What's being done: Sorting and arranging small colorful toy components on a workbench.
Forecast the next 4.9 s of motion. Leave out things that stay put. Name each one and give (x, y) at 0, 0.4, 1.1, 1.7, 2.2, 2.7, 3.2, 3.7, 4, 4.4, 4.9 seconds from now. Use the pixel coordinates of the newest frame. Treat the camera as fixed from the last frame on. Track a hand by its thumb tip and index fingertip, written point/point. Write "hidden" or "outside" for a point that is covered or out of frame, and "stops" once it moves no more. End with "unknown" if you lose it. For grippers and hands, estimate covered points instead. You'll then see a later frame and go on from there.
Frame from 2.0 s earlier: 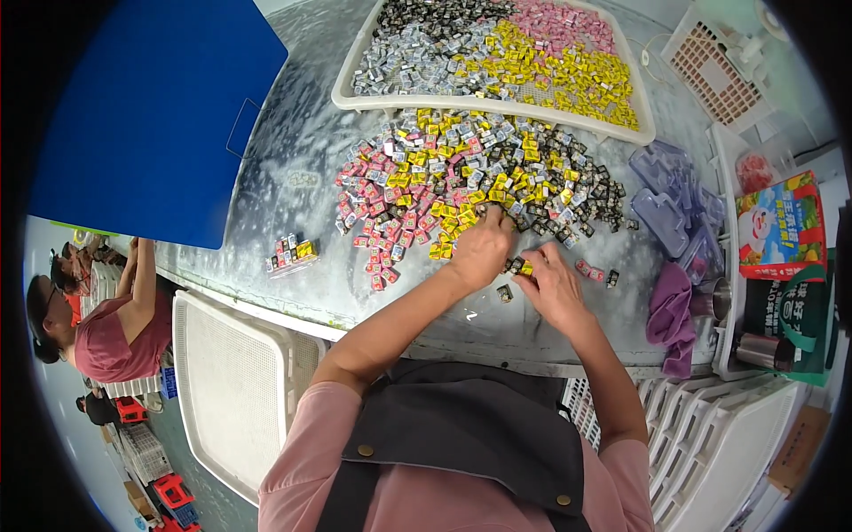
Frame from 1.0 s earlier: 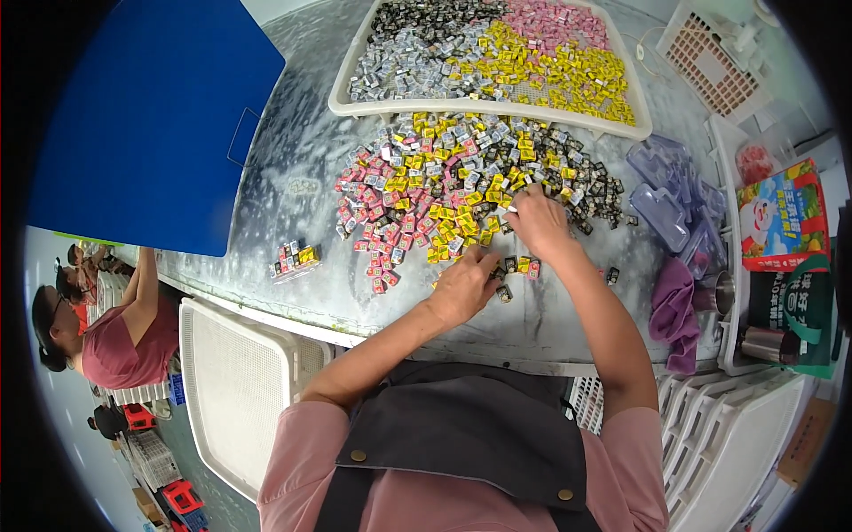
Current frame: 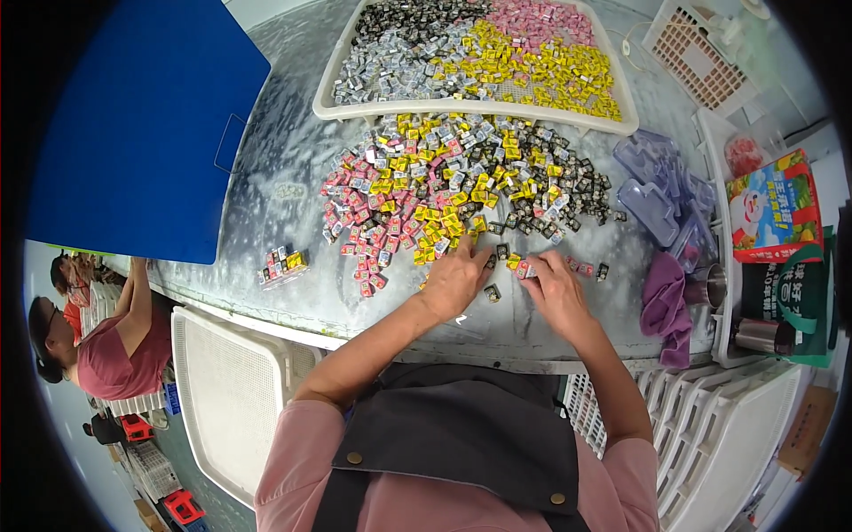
small yellow toy block: (513, 262) (504, 264) (505, 268) (507, 267) (507, 267) (507, 267) (507, 268) (505, 272) (461, 303) (453, 320) (453, 320)
small black toy block: (502, 251) (497, 254) (497, 266) (497, 264) (497, 264) (497, 264) (496, 268) (493, 271) (448, 301) hidden hidden
small black toy block: (490, 262) hidden hidden (491, 260) (488, 262) (486, 260) hidden hidden hidden hidden (391, 327)
small pink toy block: (523, 269) hidden hidden (518, 270) (518, 270) (518, 270) (517, 270) (517, 273) (472, 307) (465, 317) (486, 313)
small pink toy block: (586, 269) (586, 269) (586, 269) (582, 270) (539, 279) (538, 275) hidden hidden hidden hidden hidden
left hand: (485, 273)/(489, 247) (486, 269)/(494, 242) (491, 277)/(497, 256) (483, 277)/(490, 247) (477, 276)/(485, 246) (479, 274)/(487, 252) (485, 279)/(497, 257) (481, 279)/(492, 260) (441, 307)/(452, 289) (444, 319)/(449, 308) (440, 323)/(445, 308)
right hand: (526, 281)/(528, 255) (507, 278)/(508, 251) (511, 278)/(511, 259) (584, 281)/(589, 268) (539, 288)/(548, 272) (538, 286)/(544, 258) (517, 284)/(519, 262) (512, 287)/(516, 269) (472, 317)/(476, 298) (463, 329)/(470, 315) (484, 327)/(490, 310)

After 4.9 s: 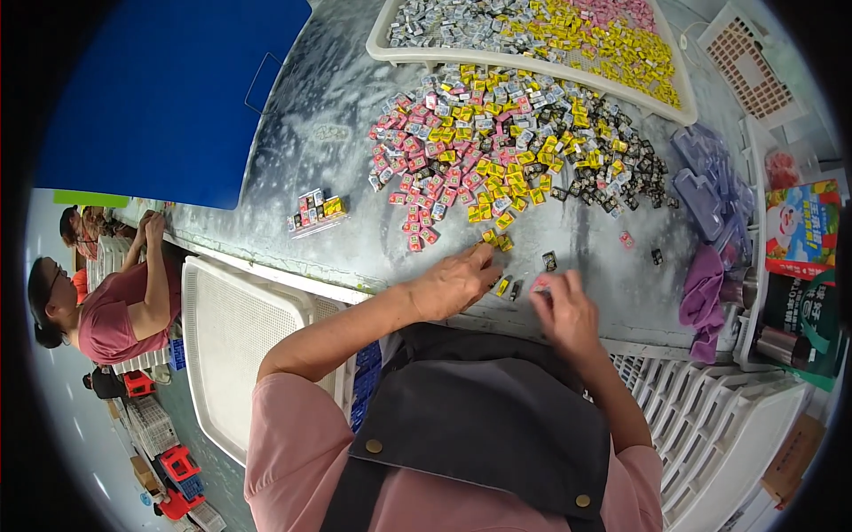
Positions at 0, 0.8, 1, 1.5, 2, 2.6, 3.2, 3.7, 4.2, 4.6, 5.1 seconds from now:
small pink toy block: (541, 282) (572, 275) (572, 275) (572, 275) (572, 275) (572, 275) (572, 275) (572, 275) (572, 275) (572, 275) (563, 271)
small yellow toy block: hidden hidden hidden (476, 283) (477, 279) hidden hidden hidden (502, 282) (498, 284) (486, 277)
left hand: (489, 288)/(495, 273) (475, 289)/(480, 272) (474, 290)/(480, 271) (475, 297)/(479, 273) (475, 295)/(479, 272) (488, 283)/(484, 267) (493, 272)/(487, 265) (499, 290)/(496, 279) (490, 298)/(499, 277) (486, 302)/(496, 282) (473, 300)/(485, 281)
right hand: (535, 296)/(543, 279) (515, 301)/(516, 294) (509, 298)/(509, 290) (512, 295)/(513, 285) (512, 290)/(517, 287) (525, 260)/(527, 250) (516, 251)/(517, 224) (520, 285)/(521, 274) (535, 298)/(536, 286) (521, 304)/(521, 286) (571, 289)/(582, 263)

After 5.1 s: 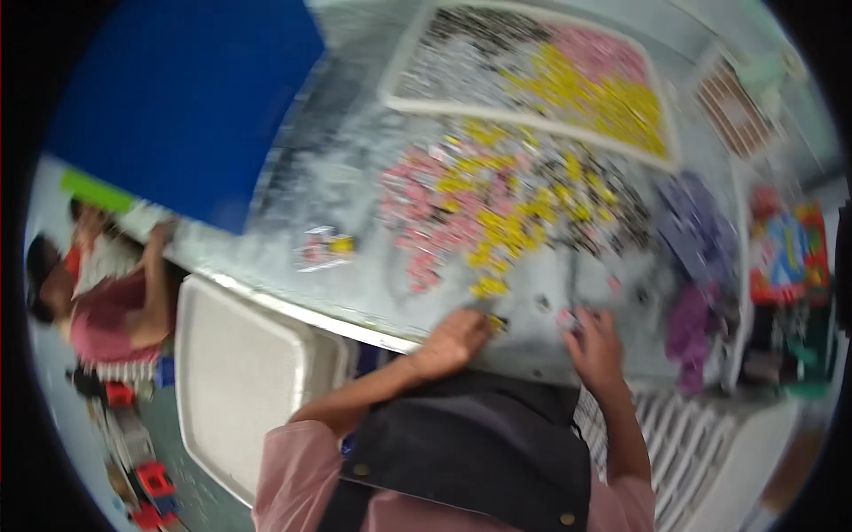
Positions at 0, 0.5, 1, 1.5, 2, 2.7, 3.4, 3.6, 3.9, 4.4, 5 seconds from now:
small pink toy block: (564, 319) (558, 322) (552, 324) (524, 334) (524, 332) (521, 336) stops
small black toy block: (542, 303) (542, 303) (542, 303) (542, 303) (542, 303) (542, 303) (522, 287) (524, 292) (536, 295) (556, 299) (547, 298)
small yellow toy block: hidden hidden hidden hidden hidden hidden (511, 291) (513, 293) (519, 286) (545, 297) (536, 294)
left hand: (480, 342)/(492, 326) (510, 335)/(511, 321) (485, 339)/(495, 320) (498, 345)/(507, 326) (505, 349)/(520, 332) (520, 344)/(523, 327) (487, 295)/(486, 276) (464, 281)/(462, 263) (456, 267)/(458, 253) (519, 303)/(528, 286) (524, 303)/(530, 287)
right hand: (571, 336)/(582, 312) (575, 321)/(577, 308) (551, 333)/(557, 322) (527, 348)/(534, 332) (539, 353)/(539, 342) (544, 361)/(540, 342) (524, 298)/(523, 280) (518, 303)/(522, 285) (520, 295)/(522, 280) (551, 308)/(551, 285) (540, 304)/(542, 289)

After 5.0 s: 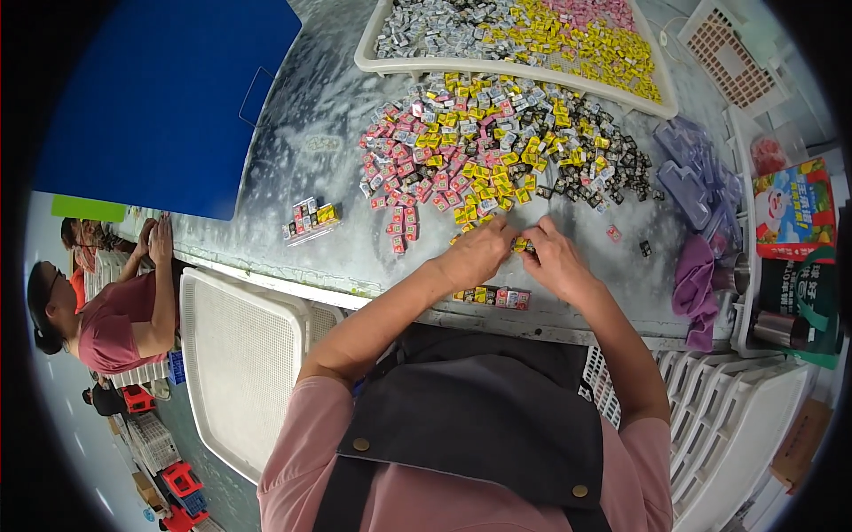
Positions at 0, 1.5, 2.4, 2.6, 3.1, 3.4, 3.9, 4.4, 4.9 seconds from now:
small yellow toy block: (481, 294) hidden (471, 292) (369, 249) (309, 225) hidden hidden hidden hidden
small black toy block: (491, 295) hidden (484, 293) (380, 248) (318, 222) hidden hidden hidden hidden
small pink toy block: (502, 297) hidden (499, 292) (400, 243) (334, 217) (324, 220) hidden hidden hidden
small white toy block: (513, 298) hidden (512, 293) (414, 240) (344, 214) (334, 216) hidden hidden hidden
small pink toy block: (523, 299) hidden (524, 294) (425, 239) (354, 211) (343, 213) hidden hidden hidden
small black toy block: (530, 246) hidden (500, 273) (397, 224) (329, 204) (319, 206) hidden hidden hidden
small yellow toy block: (519, 243) hidden (484, 275) (378, 228) (313, 208) (302, 211) stops
small yellow toy block: (459, 294) hidden (447, 291) (347, 253) (292, 232) (291, 232) stops
clear plastic blister tray: (491, 294) hidden (482, 290) (380, 243) (315, 220) (308, 223) stops
left hand: (508, 254)/(512, 237) (480, 301)/(491, 271) (441, 279)/(437, 276) (345, 247)/(347, 245) (293, 226)/(295, 228) (286, 225)/(275, 220) (466, 244)/(447, 195) (468, 217)/(455, 177) unknown
right hand: (526, 254)/(526, 238) (497, 321)/(493, 283) (525, 280)/(528, 282) (429, 225)/(434, 229) (350, 202)/(355, 204) (369, 211)/(372, 202) (601, 198)/(603, 191) (679, 216)/(685, 207) (682, 216)/(685, 209)

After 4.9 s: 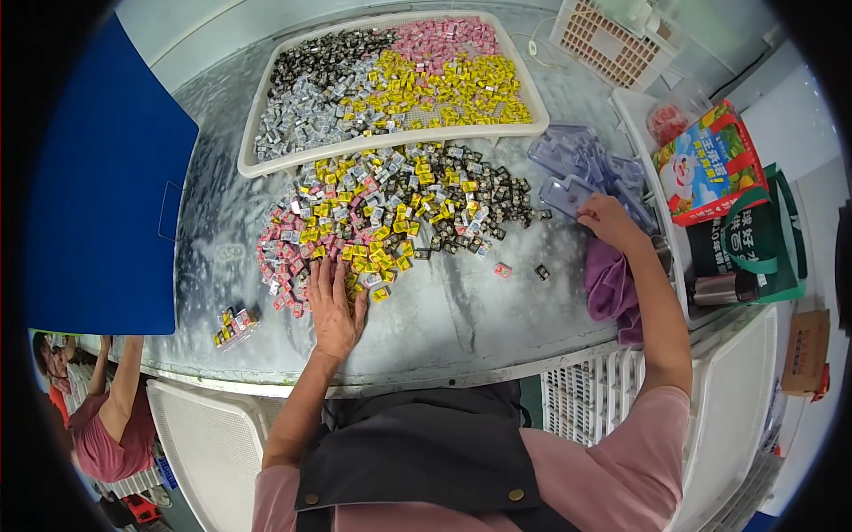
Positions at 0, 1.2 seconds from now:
clear plastic blister tray: (566, 197) (401, 337)
right hand: (581, 222)/(583, 214) (412, 310)/(411, 299)

